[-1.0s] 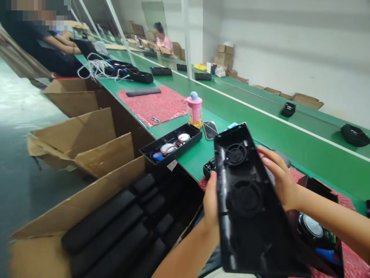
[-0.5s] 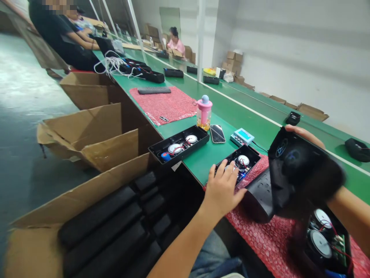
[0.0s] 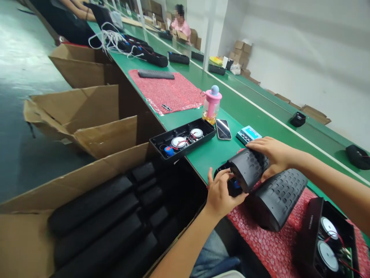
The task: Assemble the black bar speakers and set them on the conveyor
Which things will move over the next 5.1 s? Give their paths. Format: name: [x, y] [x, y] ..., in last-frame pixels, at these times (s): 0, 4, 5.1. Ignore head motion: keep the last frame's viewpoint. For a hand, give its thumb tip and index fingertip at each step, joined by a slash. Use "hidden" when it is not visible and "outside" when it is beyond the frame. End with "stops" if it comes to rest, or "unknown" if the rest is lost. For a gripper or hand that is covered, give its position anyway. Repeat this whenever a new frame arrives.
black patterned speaker cover: [250, 167] [233, 175] [233, 175]
black patterned speaker cover: hidden [218, 140] [183, 143]
black patterned speaker cover: hidden [135, 214] [137, 194]
left hand: [247, 193]/[234, 175] [81, 226]/[134, 178] [102, 208]/[142, 169]
right hand: [259, 178]/[244, 148] [226, 169]/[207, 123] [199, 142]/[173, 129]

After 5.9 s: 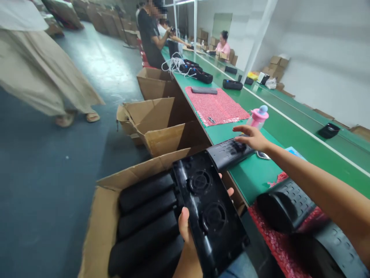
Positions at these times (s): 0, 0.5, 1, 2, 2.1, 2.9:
black patterned speaker cover: [299, 212] outside hidden outside outside outside

